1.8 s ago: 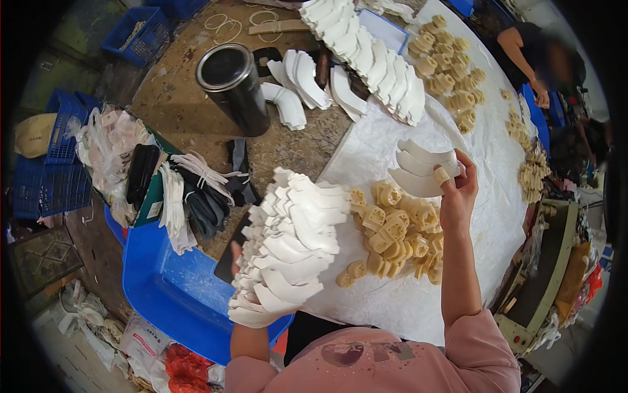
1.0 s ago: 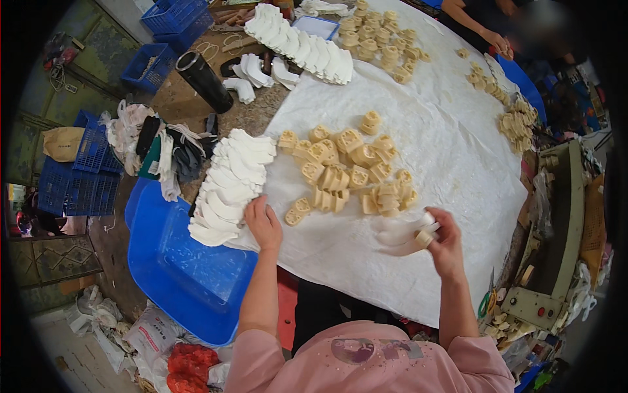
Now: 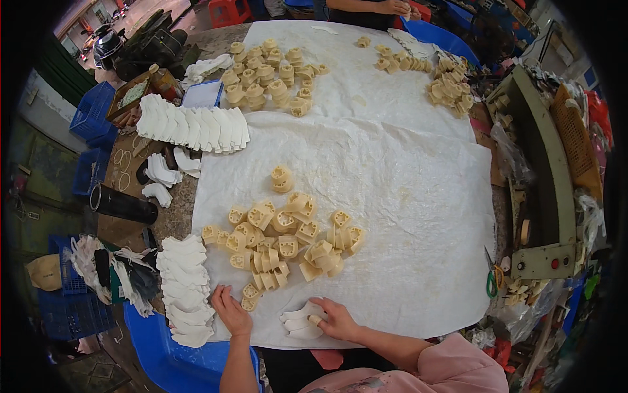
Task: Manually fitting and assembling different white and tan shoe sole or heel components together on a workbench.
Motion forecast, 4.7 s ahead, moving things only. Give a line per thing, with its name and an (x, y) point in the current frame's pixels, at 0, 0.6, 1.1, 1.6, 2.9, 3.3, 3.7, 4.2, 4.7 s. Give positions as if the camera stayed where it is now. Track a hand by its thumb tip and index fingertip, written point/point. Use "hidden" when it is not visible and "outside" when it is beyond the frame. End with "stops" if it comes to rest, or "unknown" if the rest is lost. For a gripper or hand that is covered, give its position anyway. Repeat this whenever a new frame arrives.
small bunch of white heel covers: (302, 321) (299, 329) (289, 328) (278, 328) (281, 332) stops
white and metallic purple heel cover: hidden hidden hidden hidden (328, 335) (319, 336) (294, 333) (278, 323) (273, 328)
tan plastic shoe heel: hidden hidden hidden hidden hidden hidden hidden (331, 282) (338, 314)
left hand: (231, 299)/(228, 288) (237, 302)/(233, 288) (249, 320)/(245, 310) (266, 324)/(265, 321) (266, 333)/(268, 332) (258, 341)/(262, 335) (289, 336)/(294, 325) (264, 325)/(279, 314) (267, 332)/(279, 316)
right hand: (316, 320)/(310, 301) (319, 324)/(317, 309) (312, 315)/(321, 301) (306, 323)/(294, 313) (354, 328)/(355, 322) (324, 336)/(323, 334) (319, 322)/(314, 308) (328, 292)/(332, 274) (346, 320)/(342, 311)

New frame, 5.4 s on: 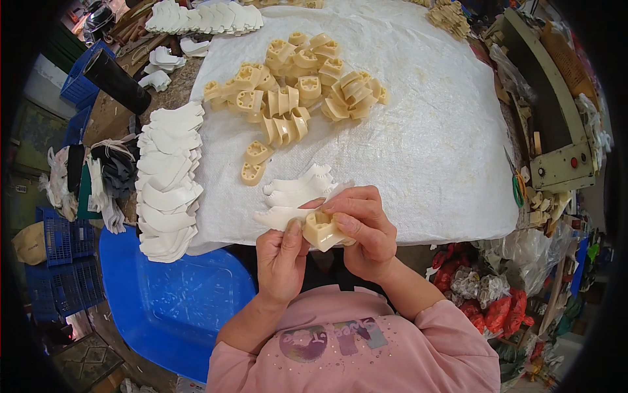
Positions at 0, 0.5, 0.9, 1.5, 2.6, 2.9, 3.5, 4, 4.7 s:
white and metallic purple heel cover: (292, 215) (297, 209) (300, 219) (313, 227) (337, 227) (334, 228) (344, 258) (325, 227) (323, 235)
tan plastic shoe heel: (322, 230) (321, 216) (315, 219) (325, 227) (329, 244) (330, 233) (327, 252) (332, 233) (336, 232)
left hand: (290, 221)/(314, 203) (295, 224)/(307, 204) (297, 224)/(300, 215) (317, 231)/(315, 217) (321, 255)/(318, 253) (320, 245)/(322, 242) (328, 254)/(326, 254) (327, 236)/(323, 229) (330, 269)/(329, 253)
right hand: (336, 223)/(333, 217) (334, 224)/(334, 211) (342, 238)/(330, 228) (349, 234)/(329, 224) (359, 231)/(343, 217) (349, 236)/(332, 227) (335, 246)/(324, 220) (335, 234)/(334, 222) (337, 248)/(331, 209)

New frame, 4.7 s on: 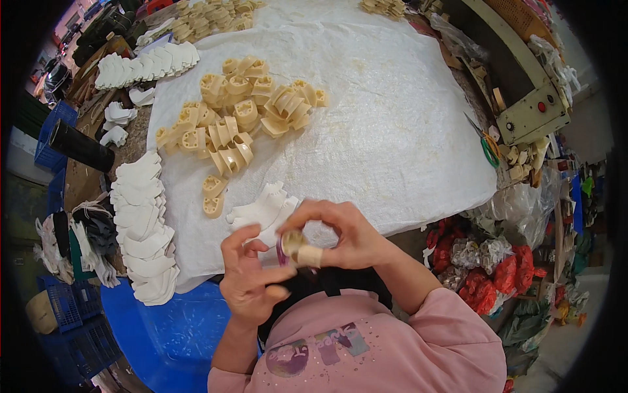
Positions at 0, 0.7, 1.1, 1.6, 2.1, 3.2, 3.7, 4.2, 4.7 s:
white and metallic purple heel cover: (282, 251) (280, 245) (274, 244) (270, 242) (265, 238) (289, 233) (283, 225) (203, 222) (203, 217)
tan plastic shoe heel: (293, 245) (293, 255) (283, 254) (282, 247) (275, 243) (294, 246) (285, 241) (200, 235) (203, 229)
left hand: (295, 281)/(290, 266) (265, 253)/(275, 210) (267, 249)/(260, 215) (281, 257)/(277, 213) (272, 265)/(250, 207) (307, 247)/(286, 236) (298, 237)/(272, 233) (214, 244)/(188, 230) (199, 241)/(190, 238)
right hand: (300, 259)/(284, 224) (291, 237)/(275, 226) (285, 256)/(266, 242) (298, 238)/(271, 229) (293, 233)/(291, 206) (302, 225)/(291, 226) (293, 229)/(283, 217) (290, 225)/(277, 217) (261, 219)/(248, 217)

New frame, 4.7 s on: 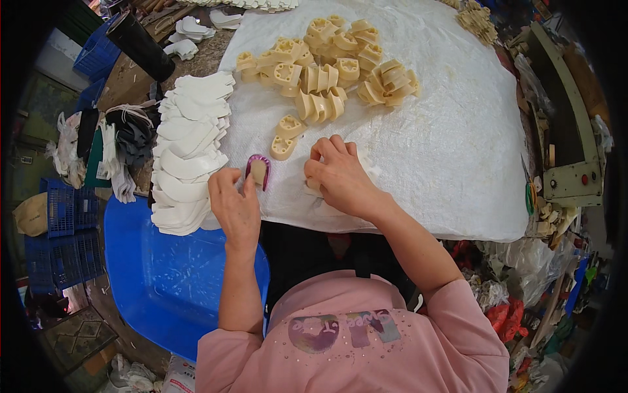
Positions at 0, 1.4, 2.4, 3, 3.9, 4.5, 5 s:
white and metallic purple heel cover: hidden (405, 185) (325, 188) (318, 188) (334, 185) (345, 196) (346, 199)
tan plastic shoe heel: hidden hidden (385, 117) (399, 146) (436, 186) (380, 220) (374, 209)
left hand: (246, 181)/(239, 174) (344, 220)/(343, 196) (320, 188)/(338, 179) (309, 186)/(329, 176) (324, 184)/(340, 167) (347, 205)/(370, 186) (347, 210)/(365, 190)
right hand: (325, 178)/(312, 172) (393, 200)/(406, 180) (384, 130)/(387, 117) (400, 146)/(408, 115) (433, 196)/(440, 177) (384, 218)/(398, 210) (383, 213)/(391, 202)

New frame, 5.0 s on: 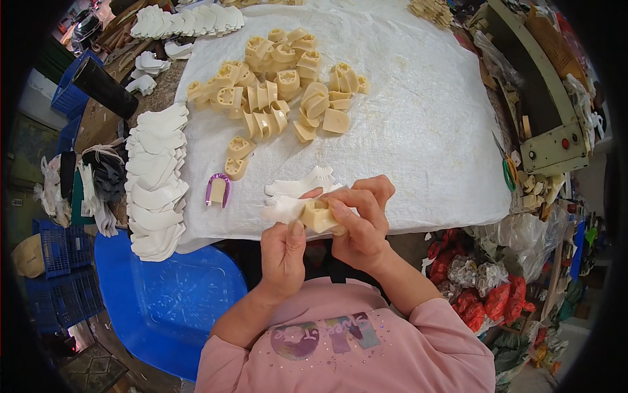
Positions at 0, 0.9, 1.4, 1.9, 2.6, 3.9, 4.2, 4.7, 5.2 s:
white and metallic purple heel cover: (289, 209) (300, 210) (305, 221) (307, 231) (330, 219) (322, 222) (312, 223) (329, 224) (308, 222)
tan plastic shoe heel: (319, 215) (310, 208) (320, 221) (317, 234) (321, 238) (316, 228) (320, 220) (317, 220) (319, 232)
left hand: (290, 220)/(311, 197) (299, 225)/(299, 204) (308, 227)/(305, 211) (317, 236)/(308, 237) (308, 247)/(308, 246) (311, 236)/(307, 234) (321, 227)/(316, 222) (312, 230)/(310, 228) (309, 226)/(311, 187)
right hand: (332, 217)/(330, 206) (327, 222)/(319, 213) (329, 228)/(318, 218) (330, 241)/(316, 235) (352, 219)/(337, 205) (326, 224)/(318, 196) (324, 220)/(326, 211) (353, 215)/(338, 195) (319, 242)/(315, 202)

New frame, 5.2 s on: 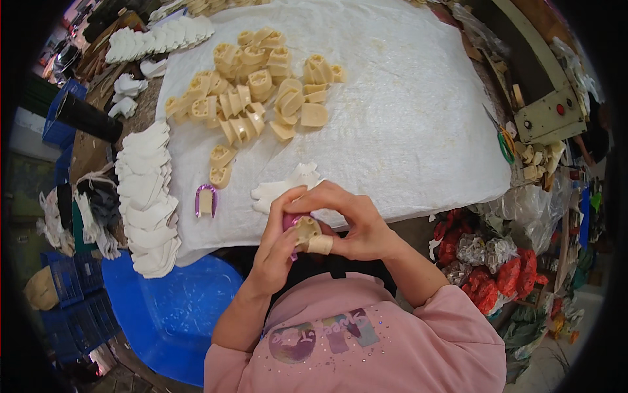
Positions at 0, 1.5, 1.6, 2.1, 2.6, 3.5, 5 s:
white and metallic purple heel cover: (292, 222) (280, 213) (288, 207) (302, 239) (305, 213) (296, 204) (206, 187)
tan plastic shoe heel: (305, 232) (294, 218) (291, 214) (305, 226) (311, 226) (298, 220) (204, 198)
left hand: (294, 227)/(294, 185) (264, 237)/(271, 174) (309, 252)/(270, 179) (305, 232)/(305, 201) (325, 230)/(306, 210) (315, 219)/(287, 207) (243, 213)/(229, 192)
right hand: (306, 242)/(295, 202) (310, 207)/(310, 178) (294, 222)/(301, 202) (316, 206)/(312, 209) (321, 208)/(309, 209) (314, 206)/(302, 200) (281, 194)/(276, 191)

